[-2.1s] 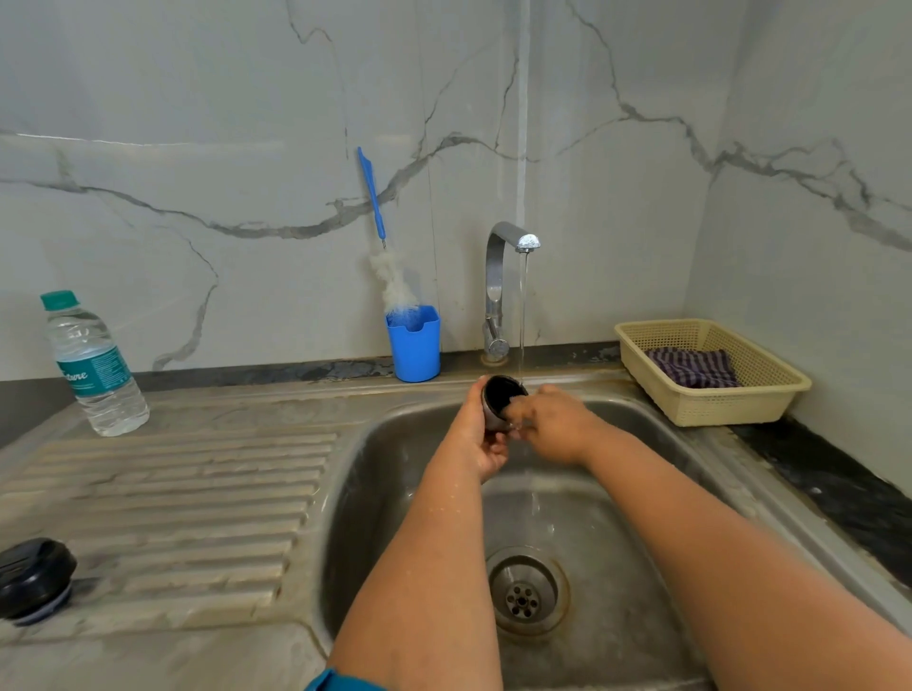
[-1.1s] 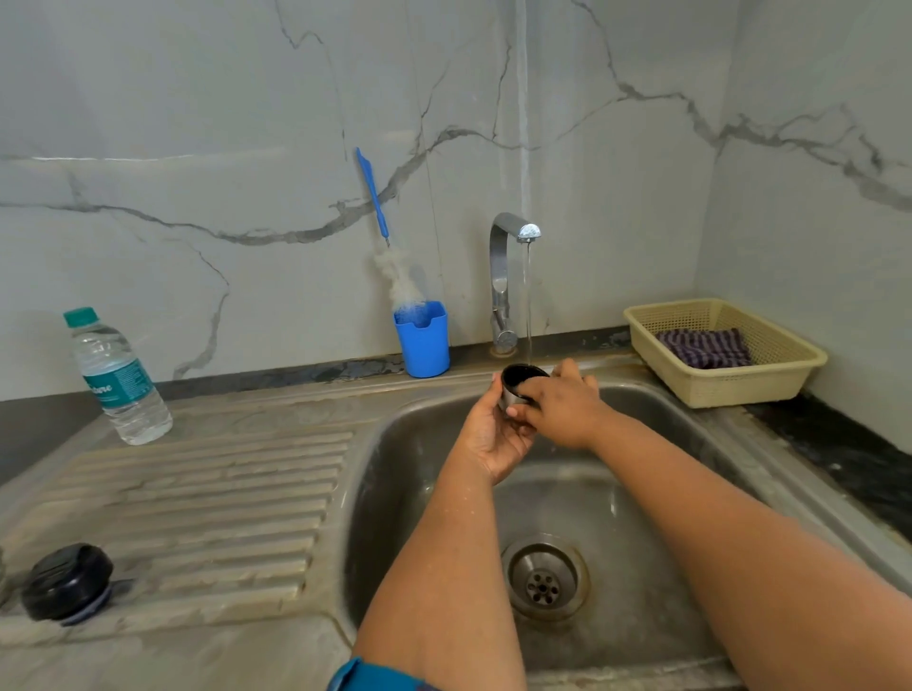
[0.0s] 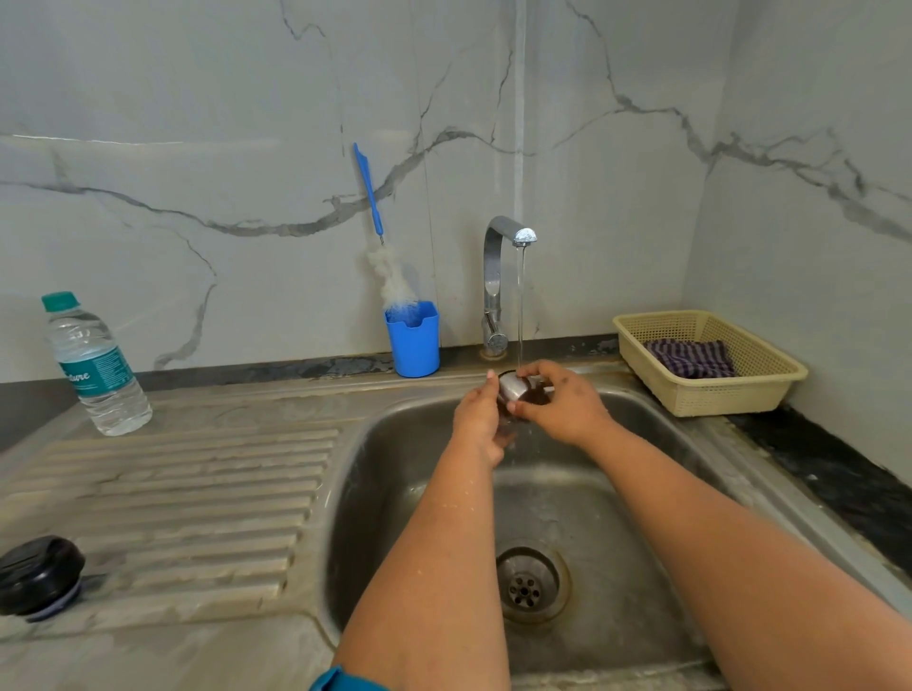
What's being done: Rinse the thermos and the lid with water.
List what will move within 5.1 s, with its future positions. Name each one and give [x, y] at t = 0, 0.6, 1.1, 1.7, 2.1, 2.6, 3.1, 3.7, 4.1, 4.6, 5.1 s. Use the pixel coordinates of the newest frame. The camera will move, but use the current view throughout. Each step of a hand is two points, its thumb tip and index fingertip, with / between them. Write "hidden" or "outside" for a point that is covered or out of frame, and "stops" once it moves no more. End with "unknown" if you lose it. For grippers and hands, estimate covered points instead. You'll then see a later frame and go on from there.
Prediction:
steel cup-shaped thermos lid: [519, 389] [515, 396] [515, 417] [512, 415] [514, 423] [568, 472] [603, 534] [554, 564] [507, 506] [194, 556] [188, 550]
left hand: [495, 378]/[508, 387] [512, 408]/[511, 381] [541, 430]/[525, 401] [536, 429]/[519, 400] [540, 409]/[520, 412] [502, 448]/[461, 463] [466, 566]/[490, 527] [458, 582]/[424, 503] [247, 622]/[235, 585] outside outside
right hand: [509, 404]/[517, 375] [521, 414]/[532, 377] [558, 377]/[534, 359] [527, 342]/[486, 324] [565, 388]/[545, 360] [552, 488]/[559, 436] [573, 514]/[608, 487] [536, 538]/[558, 467] [484, 571]/[512, 494] [161, 591]/[210, 500] [159, 587]/[188, 497]

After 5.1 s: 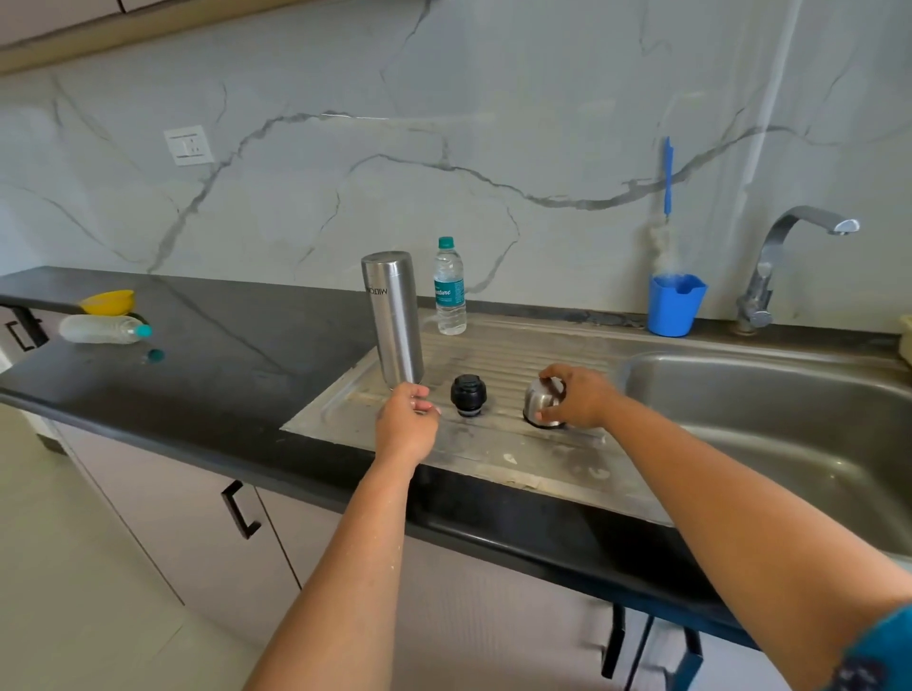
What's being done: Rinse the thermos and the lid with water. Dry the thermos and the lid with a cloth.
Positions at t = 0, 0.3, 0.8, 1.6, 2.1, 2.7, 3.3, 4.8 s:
stainless steel thermos: [395, 321] [395, 321] [396, 326] [705, 303] [896, 418] [790, 399] [784, 395] [708, 329]
purple checked cloth: outside outside outside outside outside outside outside [772, 393]
left hand: [430, 410]/[427, 393] [414, 396]/[404, 386] [372, 323]/[369, 306] [689, 281]/[699, 294] outside [815, 388]/[803, 401] [821, 394]/[787, 399] [754, 338]/[738, 347]
right hand: [539, 416]/[542, 374] [518, 368]/[529, 338] [428, 339]/[413, 314] [819, 262]/[733, 302] outside outside outside [778, 368]/[791, 331]

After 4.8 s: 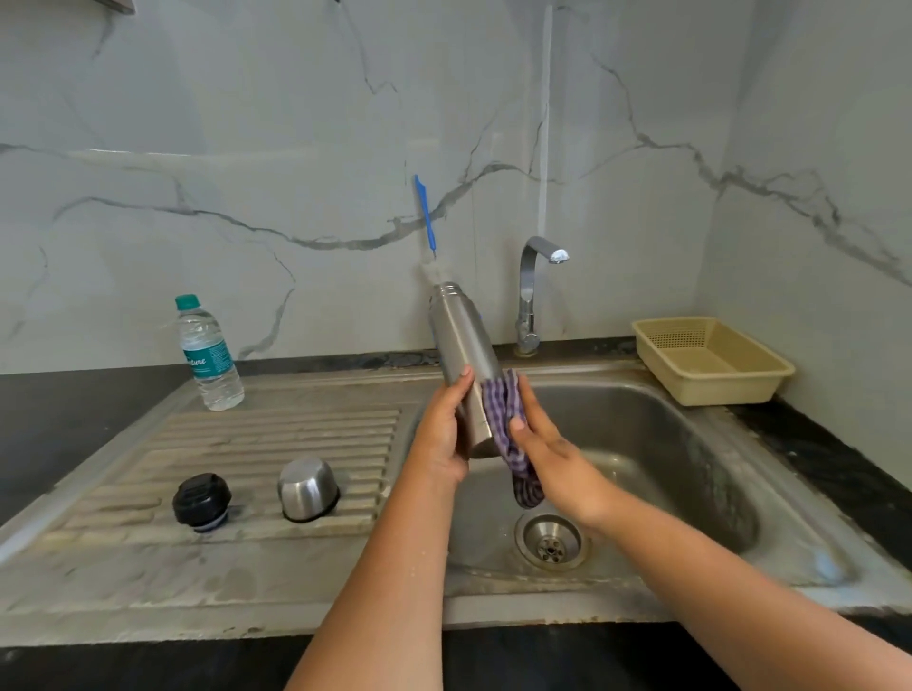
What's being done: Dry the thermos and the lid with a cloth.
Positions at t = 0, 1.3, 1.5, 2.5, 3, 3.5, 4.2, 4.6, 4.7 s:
stainless steel thermos: [467, 368] [509, 410] [524, 396] [488, 418] [529, 424] [533, 402] [518, 405] [521, 404] [538, 405]
purple checked cloth: [512, 435] [526, 393] [547, 366] [503, 410] [556, 371] [570, 371] [557, 374] [559, 365] [574, 365]
left hand: [493, 376]/[496, 381] [536, 410]/[499, 403] [539, 438]/[514, 395] [498, 404]/[503, 408] [525, 413]/[516, 398] [517, 391]/[523, 383] [535, 403]/[509, 374] [518, 387]/[514, 385] [525, 390]/[527, 381]
right hand: [509, 409]/[521, 365] [524, 381]/[543, 357] [547, 347]/[563, 323] [502, 391]/[507, 369] [543, 352]/[542, 334] [565, 338]/[532, 351] [544, 349]/[522, 340] [559, 337]/[539, 334] [572, 335]/[544, 340]

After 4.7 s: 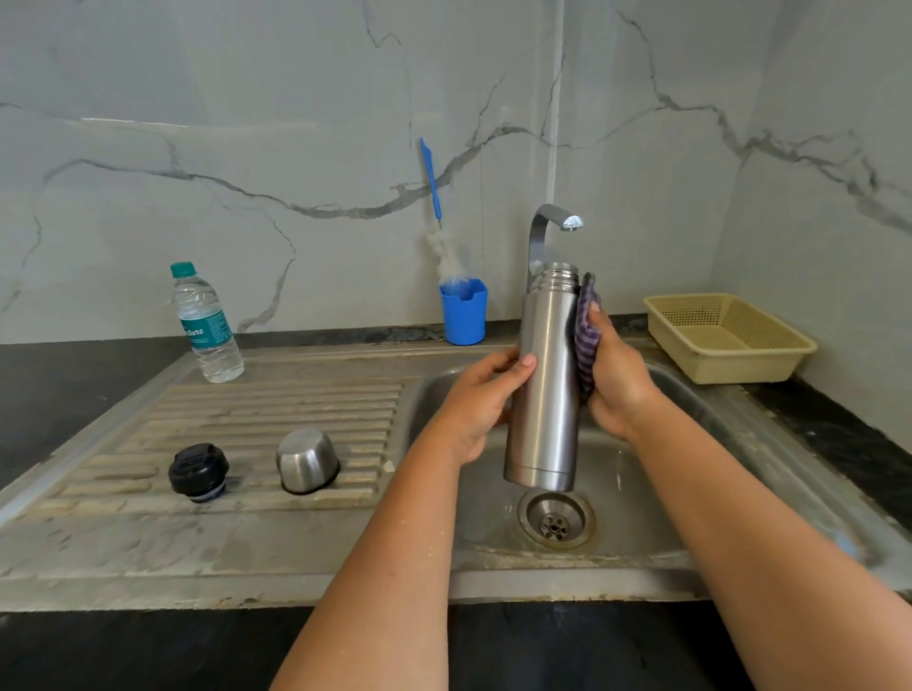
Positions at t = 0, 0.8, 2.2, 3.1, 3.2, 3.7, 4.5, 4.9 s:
stainless steel thermos: [547, 379] [531, 361] [506, 366] [538, 354] [550, 359] [521, 367] [459, 357] [452, 365]
purple checked cloth: [587, 336] [553, 338] [522, 363] [561, 345] [582, 349] [556, 371] [518, 386] [520, 357]
left hand: [534, 362]/[536, 354] [565, 406]/[515, 338] [506, 351]/[495, 366] [546, 399]/[518, 348] [550, 401]/[525, 352] [533, 379]/[489, 345] [471, 348]/[469, 354] [466, 335]/[479, 347]
right hand: [585, 305]/[554, 311] [548, 326]/[577, 293] [522, 346]/[533, 313] [570, 316]/[552, 303] [581, 319]/[547, 336] [545, 345]/[522, 372] [514, 346]/[499, 344] [529, 342]/[545, 311]

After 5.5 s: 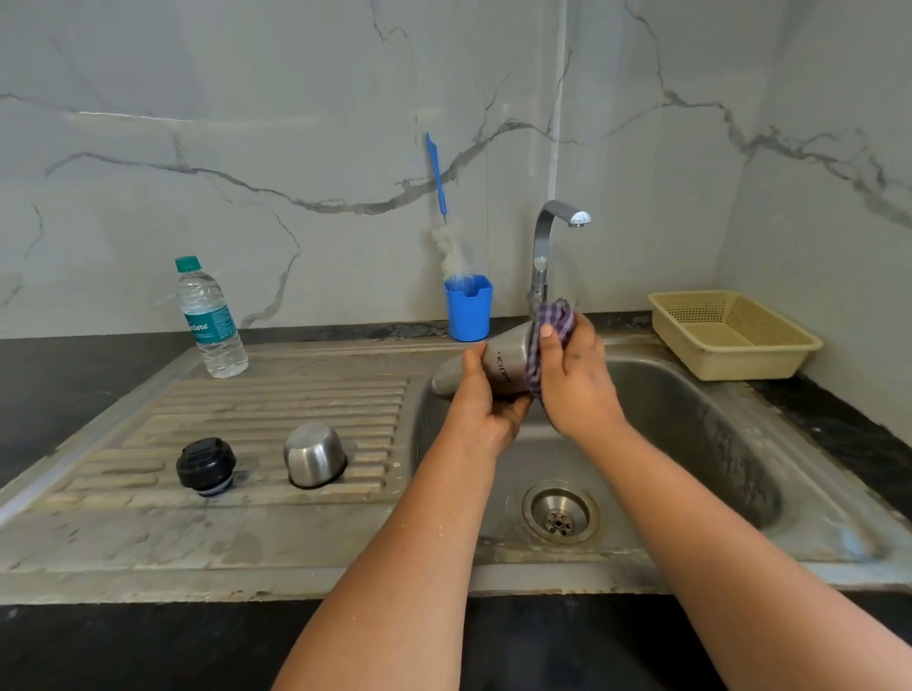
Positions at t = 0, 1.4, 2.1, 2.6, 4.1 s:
stainless steel thermos: [493, 363] [519, 366] [508, 366] [513, 357] [533, 379]
purple checked cloth: [549, 339] [613, 366] [597, 347] [626, 354] [598, 332]
left hand: [500, 337]/[514, 351] [492, 396]/[511, 336] [497, 397]/[501, 335] [494, 389]/[507, 328] [558, 407]/[521, 368]
right hand: [556, 320]/[565, 314] [613, 315]/[593, 324] [588, 326]/[592, 324] [604, 328]/[602, 326] [589, 325]/[581, 313]

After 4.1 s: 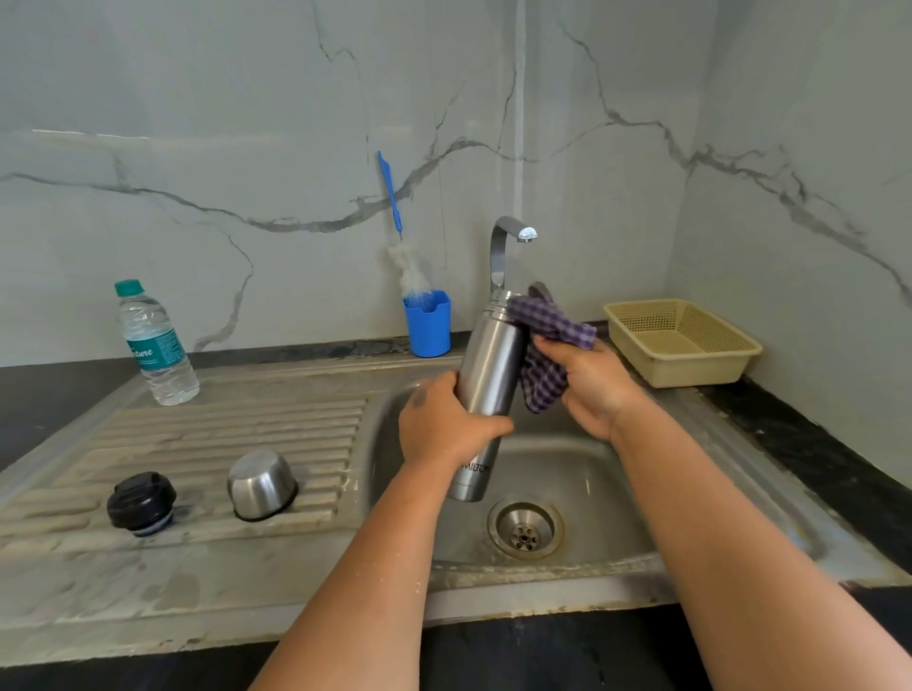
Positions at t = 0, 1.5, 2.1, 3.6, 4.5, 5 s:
stainless steel thermos: [486, 395] [495, 402] [503, 394] [494, 422] [492, 406] [447, 388]
purple checked cloth: [546, 346] [521, 336] [532, 372] [500, 389] [523, 392] [529, 322]
left hand: [511, 423]/[474, 384] [530, 422]/[495, 393] [530, 400]/[484, 358] [485, 349]/[467, 350] [515, 386]/[481, 390] [430, 360]/[446, 393]
right hand: [536, 340]/[529, 327] [512, 342]/[529, 294] [520, 359]/[492, 378] [490, 358]/[474, 348] [514, 348]/[485, 387] [530, 322]/[519, 322]

